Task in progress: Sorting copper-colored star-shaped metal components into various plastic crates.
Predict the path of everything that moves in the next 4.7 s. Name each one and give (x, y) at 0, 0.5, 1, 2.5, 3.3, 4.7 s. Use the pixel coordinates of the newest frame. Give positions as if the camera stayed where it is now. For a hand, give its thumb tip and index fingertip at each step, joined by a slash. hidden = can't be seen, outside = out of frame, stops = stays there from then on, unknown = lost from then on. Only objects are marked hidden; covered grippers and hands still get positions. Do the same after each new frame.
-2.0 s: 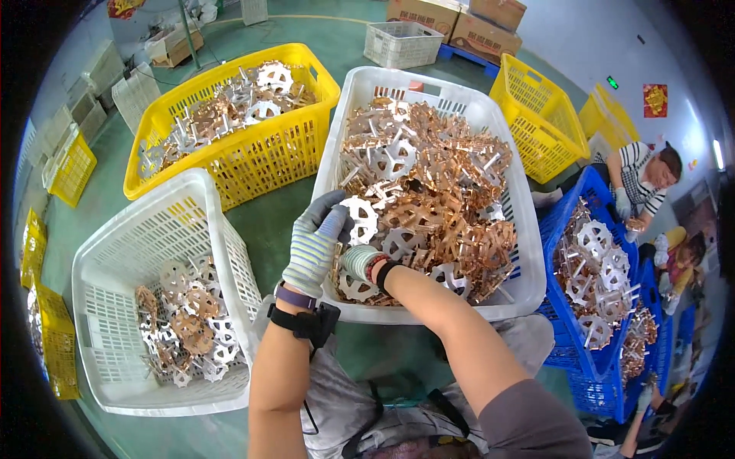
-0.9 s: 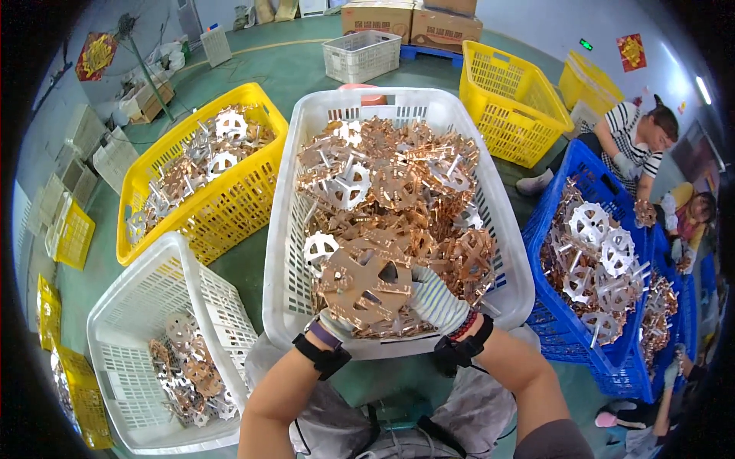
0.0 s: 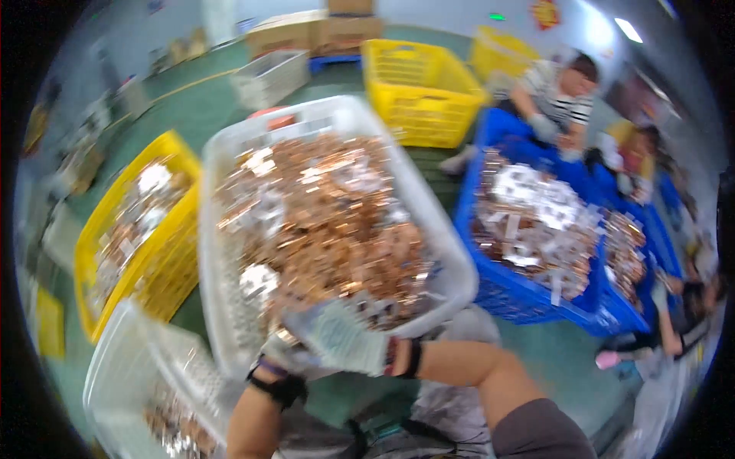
copper star-shaped metal disc: (296, 325) (290, 314) (293, 308) (337, 309) (336, 313) (327, 305)
left hand: (304, 334)/(316, 314) (353, 314)/(363, 288) (326, 330)/(336, 320) (324, 310)/(316, 307) (327, 315)/(325, 305) (320, 312)/(315, 305)
right hand: (296, 354)/(288, 318) (283, 321)/(280, 322) (306, 321)/(299, 305) (333, 276)/(330, 273) (315, 311)/(309, 290) (328, 313)/(322, 311)

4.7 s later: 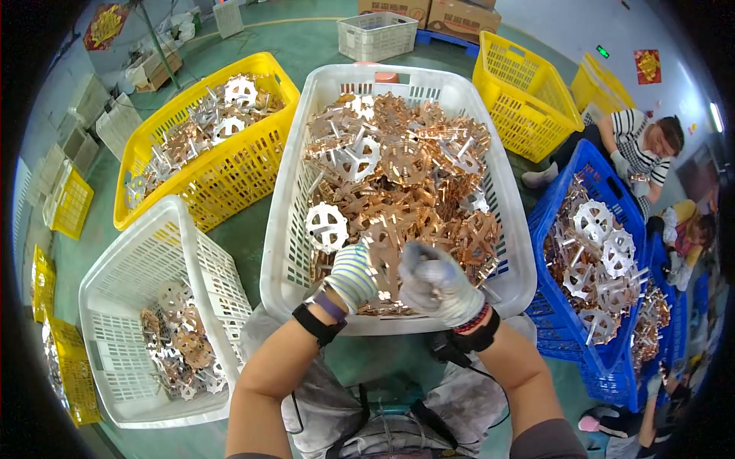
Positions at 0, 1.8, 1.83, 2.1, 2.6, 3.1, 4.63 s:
copper star-shaped metal disc: (386, 264) (144, 308) (145, 318) (187, 339) stops
copper star-shaped metal disc: hidden (396, 293) (396, 293) (394, 293) (388, 277) (397, 257) (389, 276)
left hand: (381, 268)/(378, 260) (185, 238)/(178, 220) (184, 239)/(183, 218) (269, 228)/(272, 209) (316, 221)/(318, 208) (393, 277)/(409, 257) (400, 287)/(410, 272)
right hand: (415, 270)/(407, 267) (400, 269)/(397, 254) (399, 270)/(395, 256) (393, 281)/(383, 269) (392, 266)/(386, 258) (425, 237)/(396, 234) (458, 233)/(448, 222)

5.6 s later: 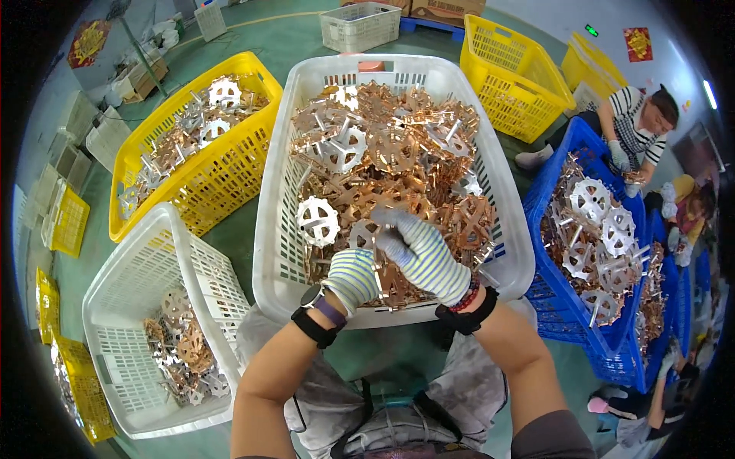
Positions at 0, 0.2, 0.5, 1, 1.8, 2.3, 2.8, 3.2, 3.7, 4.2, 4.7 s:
copper star-shaped metal disc: (388, 266) (372, 274) (388, 256) (381, 275) (358, 272) (365, 267) (356, 245) (375, 275) (360, 252) (374, 275) (294, 232)
left hand: (374, 275)/(365, 268) (377, 263)/(370, 260) (376, 259)/(372, 254) (373, 275)/(369, 269) (364, 287)/(365, 272) (374, 260)/(378, 256) (353, 240)/(362, 231) (379, 280)/(371, 263) (369, 268)/(365, 231) (368, 274)/(357, 268) (319, 243)/(316, 210)
right hand: (385, 234)/(378, 220) (372, 262)/(364, 255) (399, 246)/(395, 251) (373, 252)/(370, 239) (346, 280)/(345, 263) (369, 257)/(366, 231) (411, 250)/(401, 244) (382, 246)/(374, 227) (394, 227)/(393, 220) (386, 231)/(386, 232) (405, 232)/(407, 222)

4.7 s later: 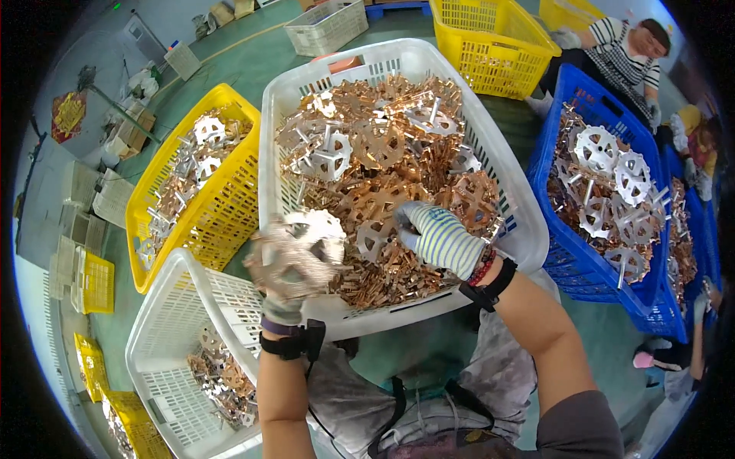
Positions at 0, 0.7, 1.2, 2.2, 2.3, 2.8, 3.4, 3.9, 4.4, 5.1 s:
copper star-shaped metal disc: (296, 252) (200, 361) (200, 361) hidden hidden hidden hidden hidden hidden hidden
copper star-shaped metal disc: hidden (364, 270) (348, 265) (331, 246) (338, 245) (352, 254) (351, 241) (360, 262) (347, 252) (347, 254)
left hand: (317, 260)/(308, 229) (282, 239)/(289, 223) (287, 233)/(292, 218) (355, 246)/(361, 221) (364, 253)/(368, 234) (328, 239)/(349, 220) (318, 228)/(341, 207) (341, 238)/(353, 223) (343, 236)/(349, 211) (353, 254)/(350, 226)
right hand: (402, 229)/(403, 218) (382, 282)/(373, 275) (348, 265)/(349, 253) (390, 254)/(373, 242) (397, 238)/(385, 227) (383, 244)/(383, 224) (407, 220)/(400, 217) (388, 238)/(387, 226) (389, 243)/(384, 233) (372, 234)/(371, 226)

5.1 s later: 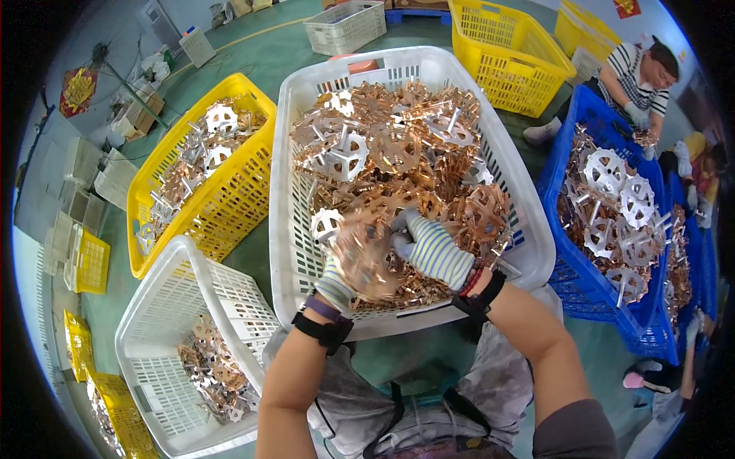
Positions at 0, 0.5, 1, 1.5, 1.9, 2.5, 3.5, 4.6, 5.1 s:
copper star-shaped metal disc: (367, 252) (364, 241) (379, 236) (397, 260) (398, 278) (402, 267) (402, 286) (373, 261) (373, 259)
left hand: (372, 253)/(373, 226) (392, 262)/(389, 244) (344, 219)/(376, 221) (402, 268)/(405, 250) (400, 281)/(395, 268) (394, 269)/(406, 259) (393, 289)/(397, 276) (380, 276)/(385, 265) (379, 274)/(383, 260)
right hand: (396, 235)/(395, 227) (408, 258)/(406, 253) (445, 220)/(437, 219) (406, 254)/(397, 257) (395, 251)/(389, 238) (409, 236)/(402, 225) (404, 245)/(400, 232) (381, 288)/(377, 268) (388, 284)/(378, 266)

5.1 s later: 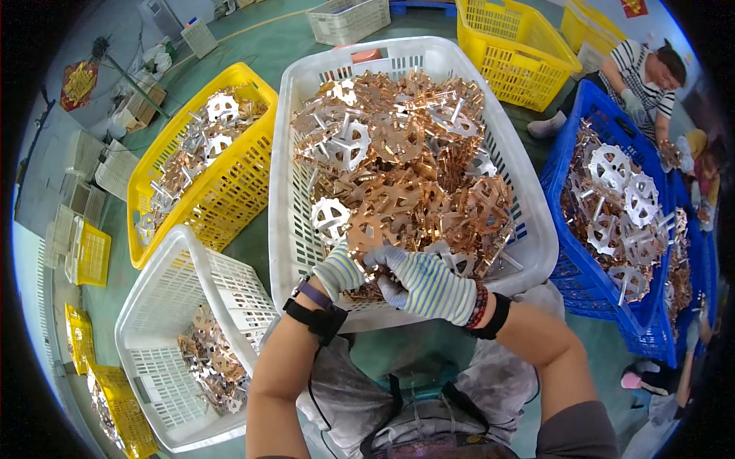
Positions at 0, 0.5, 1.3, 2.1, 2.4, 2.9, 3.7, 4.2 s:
copper star-shaped metal disc: (370, 250) (374, 252) (373, 245) (211, 353) (211, 353) (211, 353) hidden hidden
copper star-shaped metal disc: hidden hidden hidden hidden hidden (371, 269) (393, 242) (396, 237)
left hand: (376, 265)/(380, 251) (357, 255)/(358, 245) (372, 252)/(378, 232) (271, 234)/(274, 213) (283, 222)/(283, 203) (272, 217)/(277, 200) (400, 262)/(402, 226) (377, 228)/(387, 210)
right hand: (384, 277)/(374, 258) (394, 260)/(386, 247) (410, 245)/(407, 224) (378, 266)/(377, 256) (367, 274)/(357, 263) (364, 268)/(372, 263) (402, 249)/(384, 221) (421, 225)/(424, 206)

